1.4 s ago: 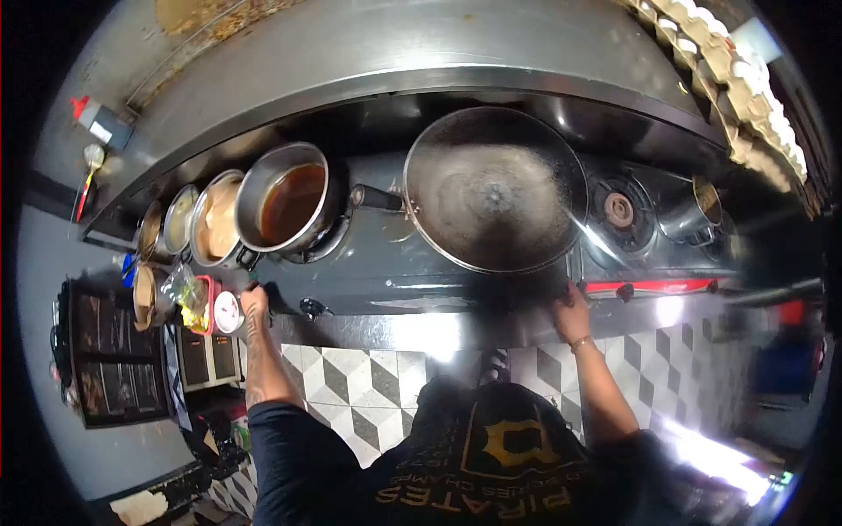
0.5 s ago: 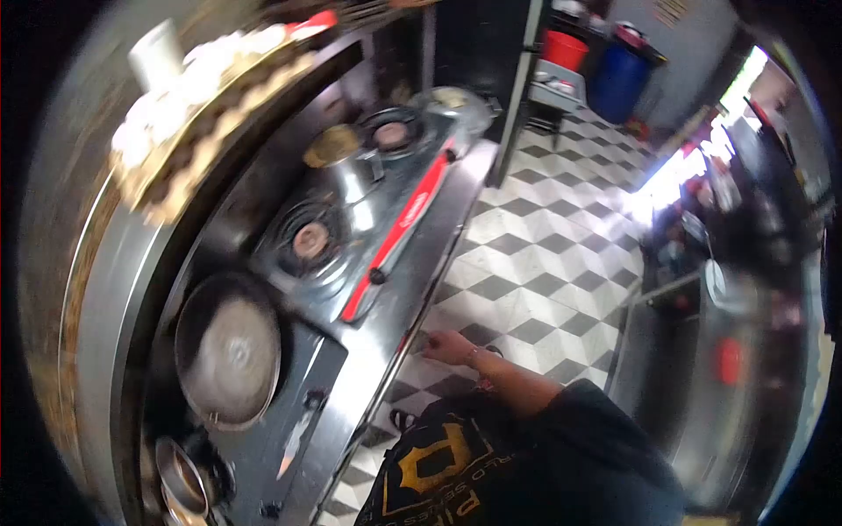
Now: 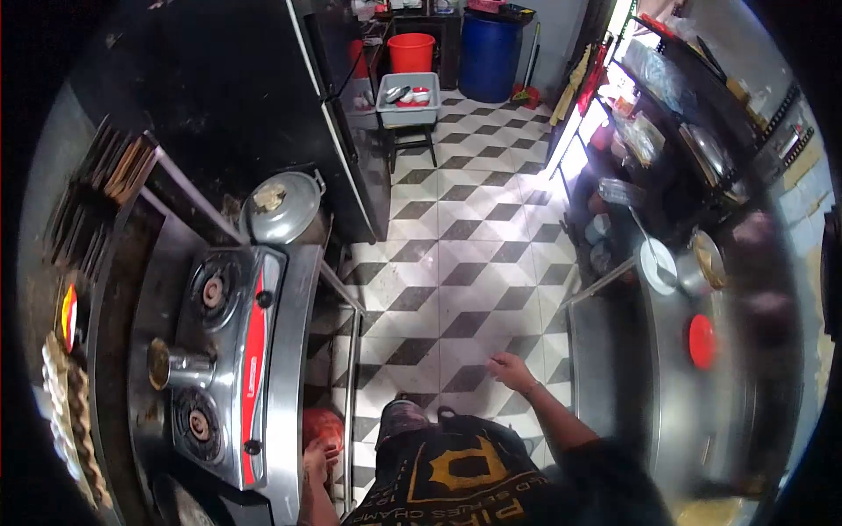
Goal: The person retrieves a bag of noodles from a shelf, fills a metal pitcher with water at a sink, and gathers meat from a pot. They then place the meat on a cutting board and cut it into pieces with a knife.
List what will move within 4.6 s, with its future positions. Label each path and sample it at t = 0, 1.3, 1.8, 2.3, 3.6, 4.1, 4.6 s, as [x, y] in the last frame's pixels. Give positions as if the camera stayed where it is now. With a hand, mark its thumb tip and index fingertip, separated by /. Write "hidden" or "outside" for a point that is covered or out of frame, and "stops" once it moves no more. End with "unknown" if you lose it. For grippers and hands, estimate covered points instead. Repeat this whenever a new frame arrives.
left hand: [327, 443]/[329, 440] [419, 150]/[419, 157] [426, 51]/[424, 55] [458, 47]/[454, 51] unknown
right hand: [486, 364]/[487, 365] [578, 45]/[588, 41] [602, 54]/[611, 55] [608, 65]/[615, 65] unknown

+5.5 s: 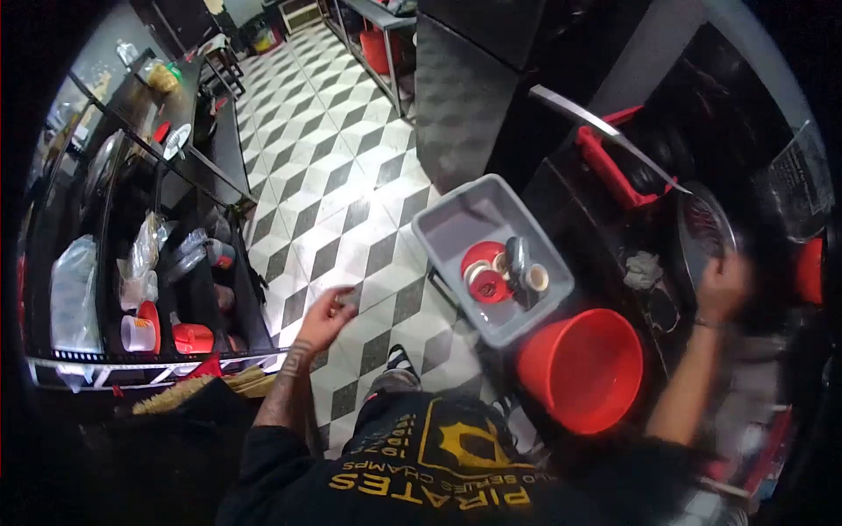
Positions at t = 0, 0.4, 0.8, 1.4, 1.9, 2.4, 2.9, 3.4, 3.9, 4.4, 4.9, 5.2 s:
metal slotted skimmer: [651, 168] [400, 151] [318, 121] [336, 113] [412, 178] [518, 515] outside outside outside [790, 425] [795, 352] [795, 351]
metal pitcher: outside outside outside outside outside outside outside outside [684, 506] [737, 369] [733, 355] [728, 359]
left hand: [355, 311]/[351, 293] [305, 192]/[300, 155] [275, 160]/[270, 163] [313, 109]/[317, 111] [375, 151]/[401, 170] [507, 500]/[520, 502] outside outside [668, 520]/[661, 519] [736, 387]/[730, 382] [736, 359]/[729, 352] [730, 358]/[723, 361]
right hand: [722, 257]/[727, 242] [484, 148]/[472, 134] [351, 75]/[349, 58] [389, 153]/[409, 153] [353, 360]/[368, 376] [429, 492]/[443, 510] outside outside outside [787, 419]/[786, 420] [794, 338]/[793, 340] [794, 342]/[793, 335]

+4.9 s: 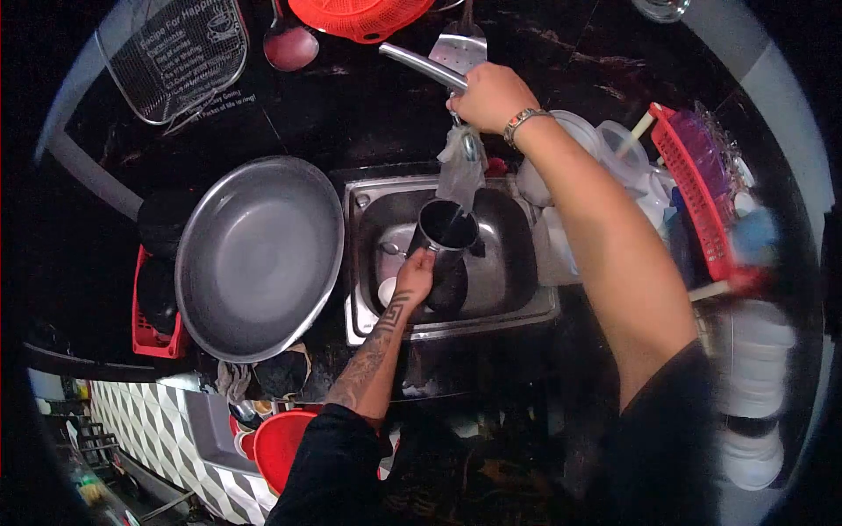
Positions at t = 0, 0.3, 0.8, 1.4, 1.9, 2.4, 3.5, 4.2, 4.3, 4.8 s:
metal pitcher: [445, 231] [455, 233] [460, 236] [456, 235] [457, 234] [456, 233] [458, 228] stops
left hand: [434, 253]/[425, 249] [439, 247]/[443, 257] [442, 251]/[445, 261] [441, 249]/[443, 263] [441, 248]/[443, 262] [440, 246]/[444, 258] [442, 245]/[446, 249] stops
right hand: [458, 102]/[473, 96] [474, 101]/[464, 93] [474, 106]/[458, 101] [476, 106]/[463, 101] [473, 105]/[461, 100] stops

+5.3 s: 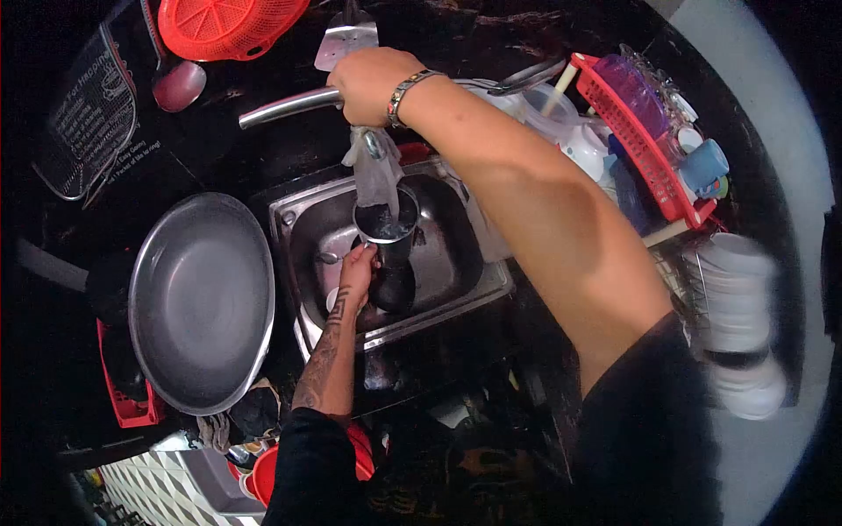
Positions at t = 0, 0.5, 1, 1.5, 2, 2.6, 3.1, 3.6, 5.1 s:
metal slotted skimmer: [401, 91] [403, 91] [402, 92] [400, 92] [402, 93] [400, 92] [398, 93] [398, 91] [412, 118]
metal pitcher: [387, 221] [387, 223] [385, 223] [382, 216] [382, 217] [382, 220] [383, 218] [384, 219] [366, 248]
left hand: [373, 246]/[378, 253] [375, 246]/[378, 256] [374, 245]/[378, 253] [372, 241]/[377, 247] [371, 243]/[377, 249] [372, 245]/[375, 254] [368, 239]/[378, 253] [370, 241]/[376, 253] [354, 270]/[364, 279]
right hand: [364, 104]/[347, 98] [360, 103]/[346, 98] [361, 101]/[345, 97] [366, 107]/[349, 99] [362, 106]/[346, 97] [361, 104]/[348, 96] [356, 100]/[354, 96] [350, 99]/[352, 93] [324, 104]/[328, 94]

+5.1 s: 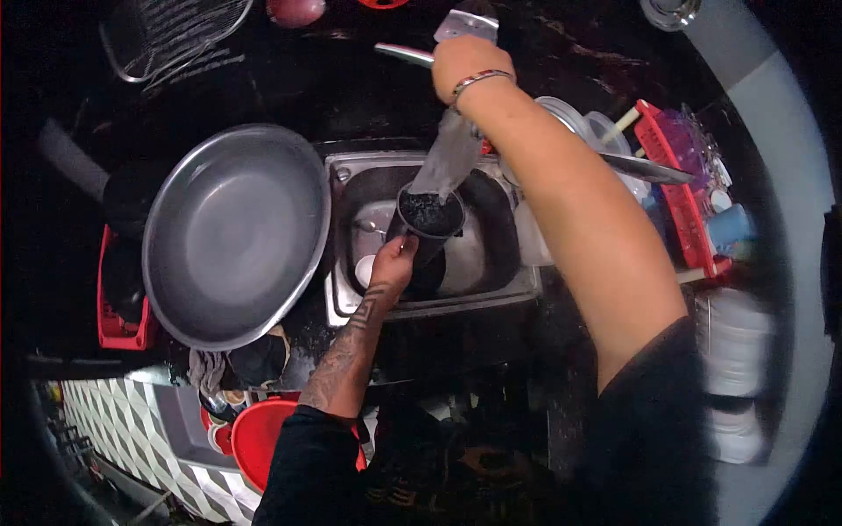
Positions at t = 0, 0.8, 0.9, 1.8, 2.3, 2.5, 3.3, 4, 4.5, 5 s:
metal slotted skimmer: [526, 112] [657, 416] [636, 450] hidden hidden [75, 443] hidden hidden hidden hidden
metal pitcher: [428, 220] [371, 453] [353, 501] outside hidden hidden hidden hidden hidden hidden
left hand: [412, 236]/[416, 248] [362, 475]/[376, 471] [351, 514]/[365, 515] outside unknown
right hand: [455, 71]/[456, 65] [626, 421]/[618, 396] [599, 456]/[590, 435] [119, 510]/[115, 506] unknown

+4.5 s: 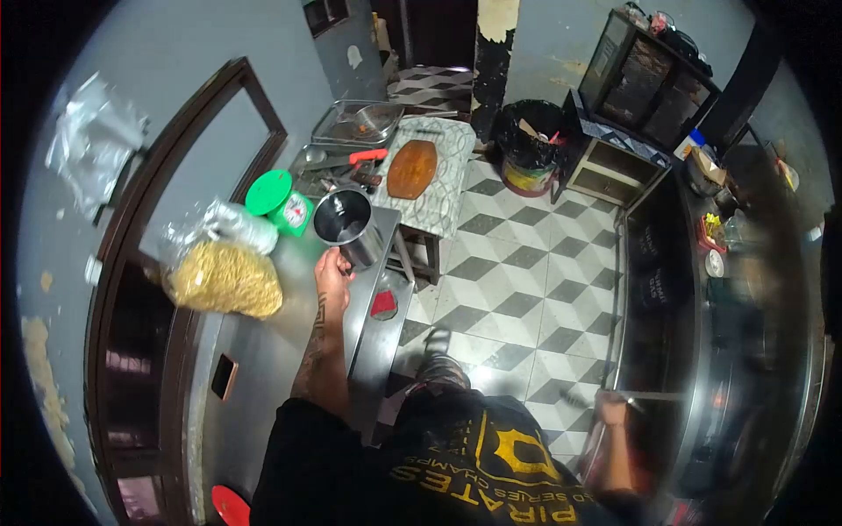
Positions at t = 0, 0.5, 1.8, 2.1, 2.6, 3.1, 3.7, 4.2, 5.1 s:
metal slotted skimmer: [599, 405] [590, 370] [606, 220] [612, 213] [653, 134] [715, 140] [746, 182] [747, 187] [765, 233]
metal pitcher: [349, 226] [408, 140] [313, 234] hidden hidden hidden hidden hidden hidden
brown paper cover sheet: hidden hidden [751, 278] [751, 278] [751, 278] [751, 278] [751, 278] [746, 280] [760, 263]
left hand: [334, 248]/[336, 261] [398, 155]/[400, 163] [308, 239]/[313, 241] [440, 194]/[442, 201] [651, 141]/[657, 147] [714, 147]/[712, 150] [748, 187]/[747, 189] [743, 186]/[741, 188] [773, 240]/[767, 241]
right hand: [597, 397]/[598, 401] [599, 364]/[599, 368] [615, 220]/[614, 223] [616, 217]/[613, 217] [648, 157]/[650, 144] [722, 219]/[724, 215] [754, 251]/[753, 254] [762, 264]/[762, 263] [778, 244]/[777, 251]

